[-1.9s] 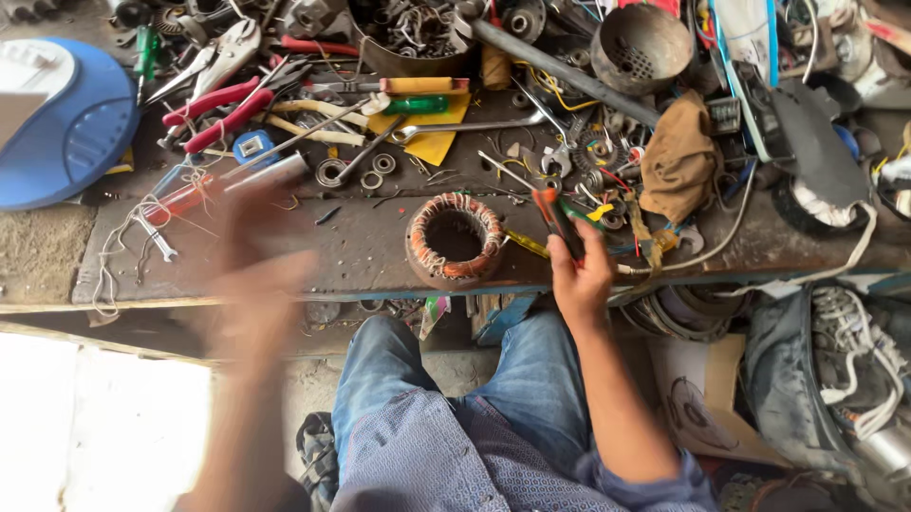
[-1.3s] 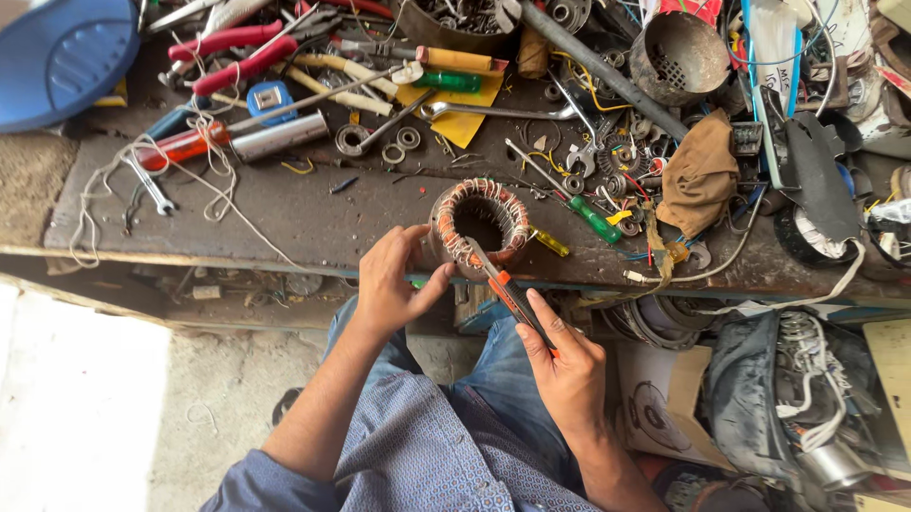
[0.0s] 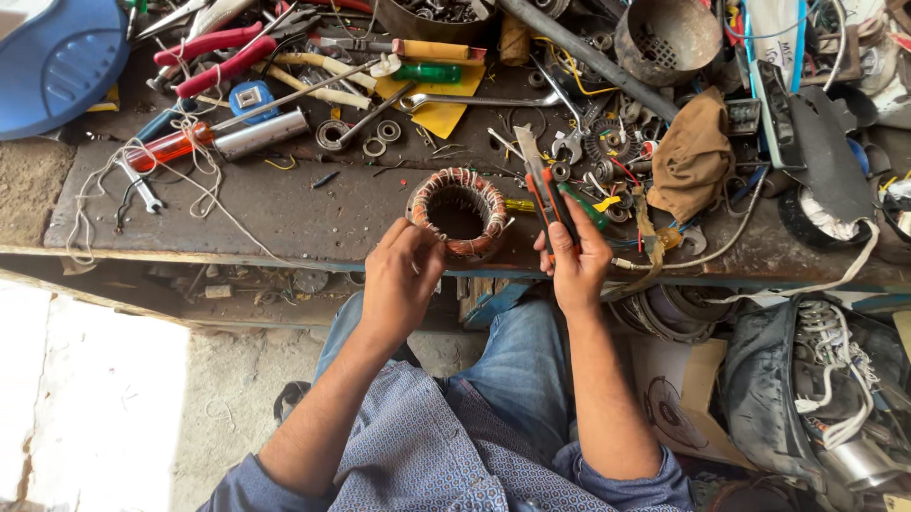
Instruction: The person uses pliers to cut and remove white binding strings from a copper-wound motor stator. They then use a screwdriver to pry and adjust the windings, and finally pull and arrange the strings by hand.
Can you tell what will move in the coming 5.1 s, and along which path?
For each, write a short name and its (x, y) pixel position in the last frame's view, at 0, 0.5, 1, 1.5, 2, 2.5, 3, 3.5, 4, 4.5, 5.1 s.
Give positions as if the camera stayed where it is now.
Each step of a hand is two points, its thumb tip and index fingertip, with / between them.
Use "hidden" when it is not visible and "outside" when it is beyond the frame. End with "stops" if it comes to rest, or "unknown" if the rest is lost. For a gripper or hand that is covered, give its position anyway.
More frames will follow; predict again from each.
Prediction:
left hand: (440, 246)/(435, 243) (432, 239)/(422, 245) (440, 245)/(432, 233) (440, 245)/(434, 239) (440, 245)/(433, 237) (442, 224)/(438, 226) (437, 238)/(436, 232) (428, 228)/(425, 224) (433, 240)/(445, 229) (421, 238)/(425, 217) (429, 233)/(423, 223)

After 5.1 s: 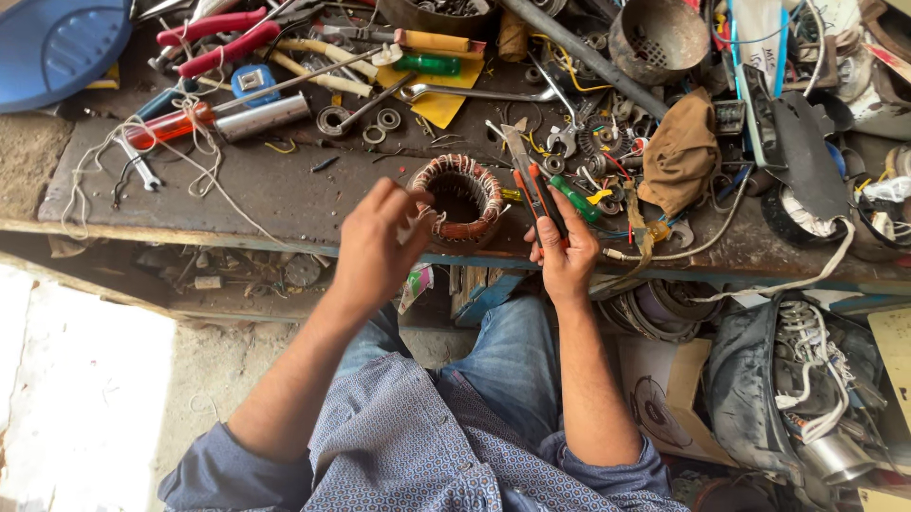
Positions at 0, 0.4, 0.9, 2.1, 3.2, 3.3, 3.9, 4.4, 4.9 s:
orange and black utility knife: (535, 189) (534, 191) (534, 190) (533, 190) (530, 189) (530, 189) (532, 190) (514, 232) (475, 262)
left hand: (427, 216)/(421, 206) (438, 229)/(429, 230) (441, 220)/(441, 202) (435, 209)/(432, 208) (427, 230)/(417, 229) (433, 234)/(421, 227) (429, 236)/(425, 230) (439, 230)/(430, 227) (439, 235)/(431, 238)
right hand: (541, 217)/(548, 187) (540, 218)/(548, 188) (540, 217)/(547, 185) (537, 219)/(545, 186) (538, 220)/(546, 189) (537, 220)/(545, 189) (538, 219)/(546, 188) (517, 255)/(536, 216) (486, 292)/(496, 256)

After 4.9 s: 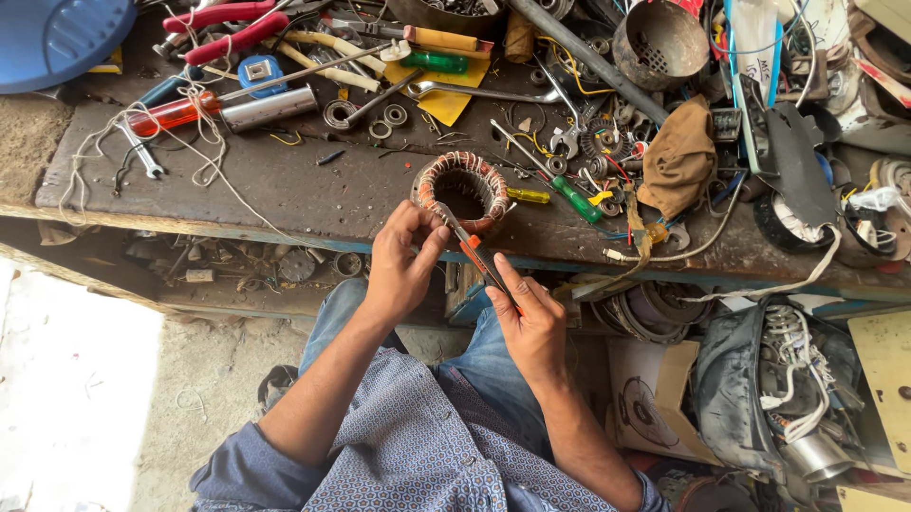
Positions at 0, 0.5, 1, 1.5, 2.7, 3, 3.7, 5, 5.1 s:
orange and black utility knife: (480, 259) (476, 259) (472, 255) (575, 165) (562, 172) (562, 170) (563, 173) (485, 248) (477, 245)
left hand: (444, 232)/(436, 235) (442, 228)/(436, 231) (443, 233)/(434, 235) (439, 231)/(436, 212) (437, 226)/(433, 218) (414, 206)/(405, 201) (414, 237)/(402, 229) (433, 221)/(426, 219) (433, 224)/(425, 220)
right hand: (489, 289)/(501, 253) (489, 293)/(497, 257) (482, 291)/(492, 256) (575, 195)/(588, 166) (567, 200)/(577, 173) (566, 201)/(578, 174) (565, 203)/(576, 177) (500, 281)/(504, 240) (497, 281)/(499, 241)

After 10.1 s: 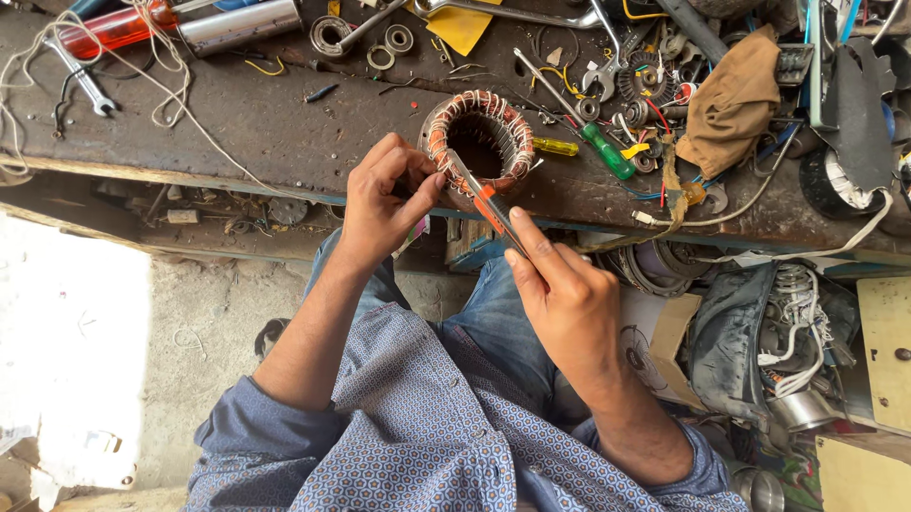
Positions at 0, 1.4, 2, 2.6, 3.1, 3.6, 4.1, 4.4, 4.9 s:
orange and black utility knife: (492, 212) (505, 215) (505, 223) (494, 225) (490, 218) (490, 226) (485, 217) (488, 215) (589, 124)
right hand: (512, 257)/(517, 210) (518, 254)/(531, 211) (516, 260)/(530, 216) (506, 267)/(518, 221) (503, 264)/(513, 219) (502, 272)/(507, 224) (498, 267)/(503, 217) (503, 265)/(509, 214) (588, 160)/(606, 124)

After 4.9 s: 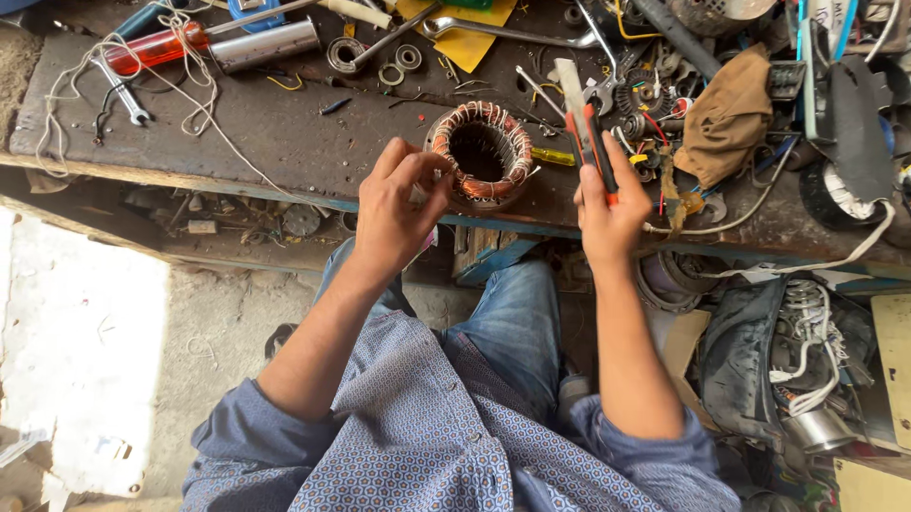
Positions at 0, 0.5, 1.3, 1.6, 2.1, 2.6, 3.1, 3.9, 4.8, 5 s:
orange and black utility knife: (588, 135) (586, 136) (586, 137) (587, 137) (589, 137) (586, 136) (589, 145) (575, 163) (569, 150) (574, 149)
left hand: (450, 182)/(444, 167) (448, 178)/(436, 159) (446, 174)/(443, 169) (444, 170)/(436, 168) (440, 121)/(430, 109) (439, 165)/(430, 163) (459, 178)/(449, 173) (451, 199)/(452, 174) (447, 223)/(435, 230) (428, 182)/(415, 198)
right hand: (587, 170)/(604, 136) (585, 172)/(604, 141) (584, 172)/(605, 140) (585, 165)/(607, 132) (586, 161)/(607, 127) (582, 165)/(604, 132) (585, 170)/(600, 144) (577, 177)/(592, 138) (575, 188)/(589, 155) (578, 189)/(591, 155)

